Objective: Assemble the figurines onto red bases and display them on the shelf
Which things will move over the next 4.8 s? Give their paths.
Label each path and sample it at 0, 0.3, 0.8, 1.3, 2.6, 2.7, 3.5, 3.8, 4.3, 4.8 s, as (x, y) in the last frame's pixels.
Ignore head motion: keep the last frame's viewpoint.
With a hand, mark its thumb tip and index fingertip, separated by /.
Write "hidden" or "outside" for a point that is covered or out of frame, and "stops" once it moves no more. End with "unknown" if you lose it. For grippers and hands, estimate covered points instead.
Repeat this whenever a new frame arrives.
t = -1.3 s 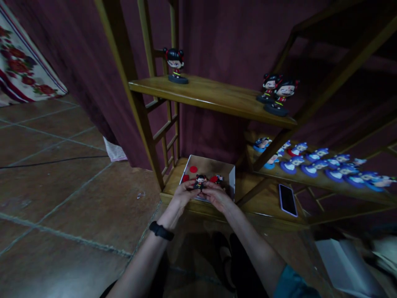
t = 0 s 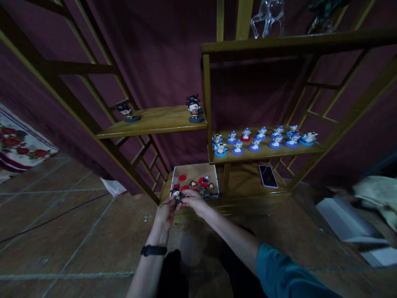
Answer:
black-haired figurine on a dark base: (177, 195) (192, 206) (192, 226) (191, 229) (191, 224) (191, 224) (192, 228) stops
left hand: (177, 202)/(177, 196) (190, 213)/(190, 207) (191, 232)/(190, 224) (191, 233)/(190, 227) (196, 236)/(190, 224) (195, 236)/(189, 224) (196, 240)/(192, 225) stops
right hand: (181, 201)/(180, 194) (196, 213)/(196, 204) (198, 234)/(195, 221) (197, 236)/(196, 224) (197, 233)/(196, 220) (197, 235)/(195, 221) stops

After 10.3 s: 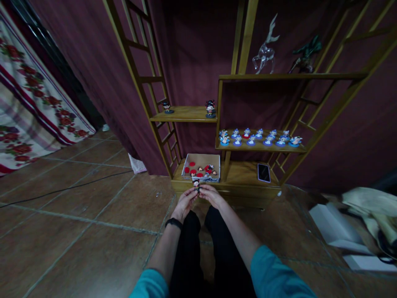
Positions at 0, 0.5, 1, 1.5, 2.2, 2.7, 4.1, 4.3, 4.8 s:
right hand: (201, 191)/(200, 188) (201, 190)/(199, 188) (200, 189)/(199, 189) (200, 192)/(200, 187) (200, 192)/(200, 186) (200, 193)/(200, 186) (194, 197)/(194, 189) (195, 197)/(195, 190) (198, 200)/(198, 191)

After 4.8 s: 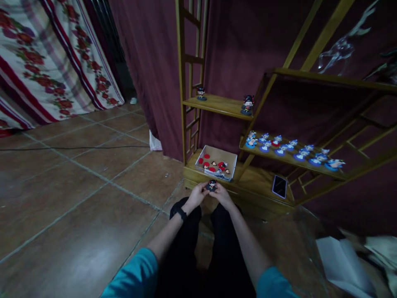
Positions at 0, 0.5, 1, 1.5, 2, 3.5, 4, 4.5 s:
black-haired figurine on a dark base: (212, 185) (213, 186) (214, 186) (214, 186) (210, 185) (199, 97) hidden hidden
left hand: (209, 193)/(211, 184) (209, 192)/(212, 185) (207, 194)/(213, 185) (208, 193)/(212, 184) (207, 191)/(211, 187) (199, 189)/(202, 184) stops
right hand: (209, 194)/(210, 185) (210, 194)/(211, 184) (210, 193)/(211, 183) (210, 193)/(211, 183) (208, 194)/(207, 185) (194, 103)/(198, 98) unknown

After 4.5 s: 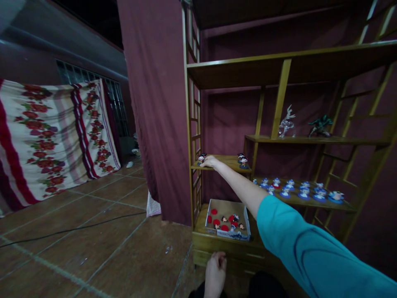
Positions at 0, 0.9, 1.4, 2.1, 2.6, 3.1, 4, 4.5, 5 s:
small white and black figurine: (236, 218) (236, 218) (236, 218) (236, 218) (236, 218) (236, 218) (236, 215) (235, 210) (232, 208)
left hand: (224, 261)/(226, 255) (224, 261)/(227, 257) (224, 260)/(227, 257) (224, 257)/(227, 256) (217, 238)/(216, 235) (214, 218)/(212, 215) (209, 212)/(208, 209) stops

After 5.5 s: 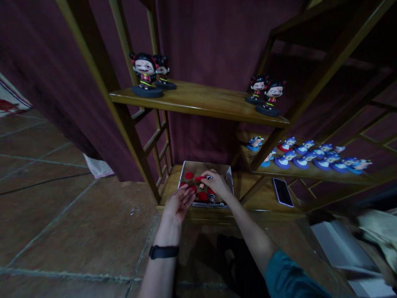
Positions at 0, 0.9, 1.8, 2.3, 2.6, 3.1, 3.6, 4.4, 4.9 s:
small white and black figurine: (210, 178) (203, 185) (198, 186) (198, 188) (199, 188) (196, 190) (190, 186) (193, 187) (201, 199)
round red base: (200, 179) (188, 191) (189, 189) (190, 189) (191, 190) (191, 194) (191, 193) (192, 195) (200, 206)
left hand: (186, 189)/(186, 186) (187, 193)/(184, 189) (188, 189)/(188, 187) (194, 188)/(194, 188) (194, 188)/(193, 190) (192, 192)/(191, 192) (188, 191)/(189, 190) (190, 189)/(189, 191) (198, 202)/(198, 199)
right hand: (203, 181)/(201, 179) (202, 188)/(201, 182) (198, 189)/(194, 185) (198, 190)/(193, 188) (199, 190)/(194, 188) (198, 193)/(191, 190) (197, 191)/(195, 183) (197, 198)/(192, 187) (209, 209)/(203, 198)

